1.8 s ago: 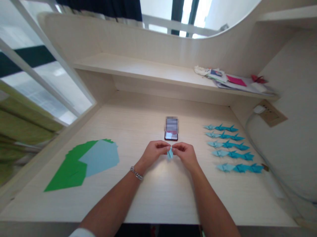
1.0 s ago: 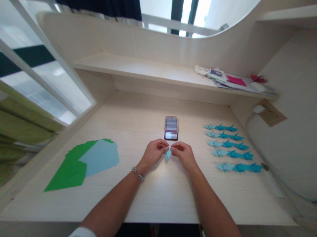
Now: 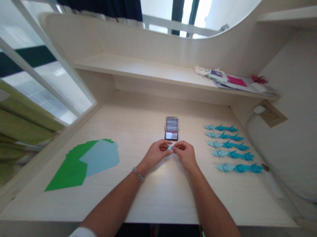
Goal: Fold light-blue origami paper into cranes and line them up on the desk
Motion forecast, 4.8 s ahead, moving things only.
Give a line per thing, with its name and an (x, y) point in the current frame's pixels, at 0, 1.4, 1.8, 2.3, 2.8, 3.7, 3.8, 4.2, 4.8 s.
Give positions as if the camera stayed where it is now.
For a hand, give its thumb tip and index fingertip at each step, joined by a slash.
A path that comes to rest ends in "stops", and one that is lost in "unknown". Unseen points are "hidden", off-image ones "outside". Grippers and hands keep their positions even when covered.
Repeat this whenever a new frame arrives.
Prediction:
left hand: (173, 151)/(173, 145) (170, 146)/(169, 141) (171, 147)/(169, 144) (169, 146)/(170, 143) (172, 149)/(171, 142) (171, 148)/(171, 149) (172, 148)/(171, 149) (174, 152)/(172, 148) (174, 149)/(172, 150)

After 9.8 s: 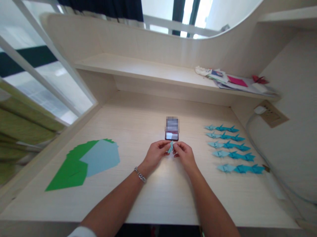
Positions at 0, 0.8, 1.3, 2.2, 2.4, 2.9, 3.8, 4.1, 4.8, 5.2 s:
left hand: (172, 146)/(172, 144) (170, 144)/(170, 147) (169, 143)/(166, 143) (170, 148)/(170, 144) (170, 148)/(171, 145) (171, 147)/(171, 145) (171, 145)/(170, 153) (169, 143)/(172, 147) (173, 147)/(171, 154) (171, 146)/(171, 150)

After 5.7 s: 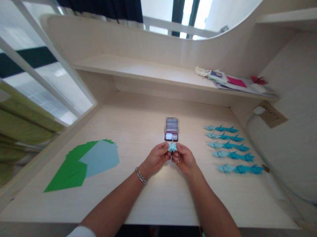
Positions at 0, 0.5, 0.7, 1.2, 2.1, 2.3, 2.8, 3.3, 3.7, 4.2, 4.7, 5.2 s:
light-blue origami crane: (172, 147) (172, 147) (173, 146) (174, 145) (173, 145) (173, 145) (172, 141) (175, 142) (188, 134) (196, 127) stops
left hand: (169, 146)/(170, 151) (168, 146)/(169, 149) (169, 146)/(169, 149) (168, 144)/(168, 148) (165, 144)/(166, 146) (166, 144)/(165, 147) (165, 143)/(164, 146) (168, 143)/(167, 148) (168, 145)/(167, 150) (172, 149)/(170, 155) stops
right hand: (176, 147)/(177, 151) (177, 144)/(175, 148) (179, 143)/(179, 149) (180, 142)/(181, 146) (182, 140)/(181, 145) (183, 139)/(182, 144) (173, 148)/(176, 145) (176, 146)/(176, 147) (190, 138)/(189, 138) (198, 130)/(197, 130) stops

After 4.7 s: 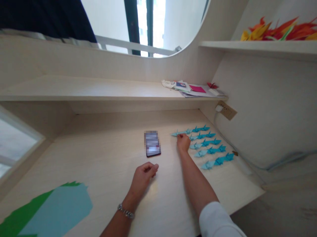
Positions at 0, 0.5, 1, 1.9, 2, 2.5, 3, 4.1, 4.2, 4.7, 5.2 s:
light-blue square paper sheet: (58, 212) (58, 212) (58, 212) (66, 207) (66, 205) (58, 208) (54, 210) (157, 183) (159, 181) stops
left hand: (158, 166)/(156, 174) (159, 166)/(156, 174) (159, 166)/(157, 172) (70, 212)/(49, 210) (72, 212)/(59, 208) (67, 214)/(64, 207) (55, 220)/(46, 211) (149, 183)/(143, 173) (147, 183)/(144, 172) (147, 179)/(146, 176) (154, 178)/(152, 168)
right hand: (180, 135)/(179, 136) (180, 136)/(179, 136) (179, 138)/(181, 135) (180, 170)/(176, 172) (180, 170)/(176, 172) (180, 170)/(176, 171) (180, 171)/(177, 170) (166, 171)/(166, 173) (167, 170)/(168, 172) (171, 171)/(170, 168) (170, 177)/(167, 173)

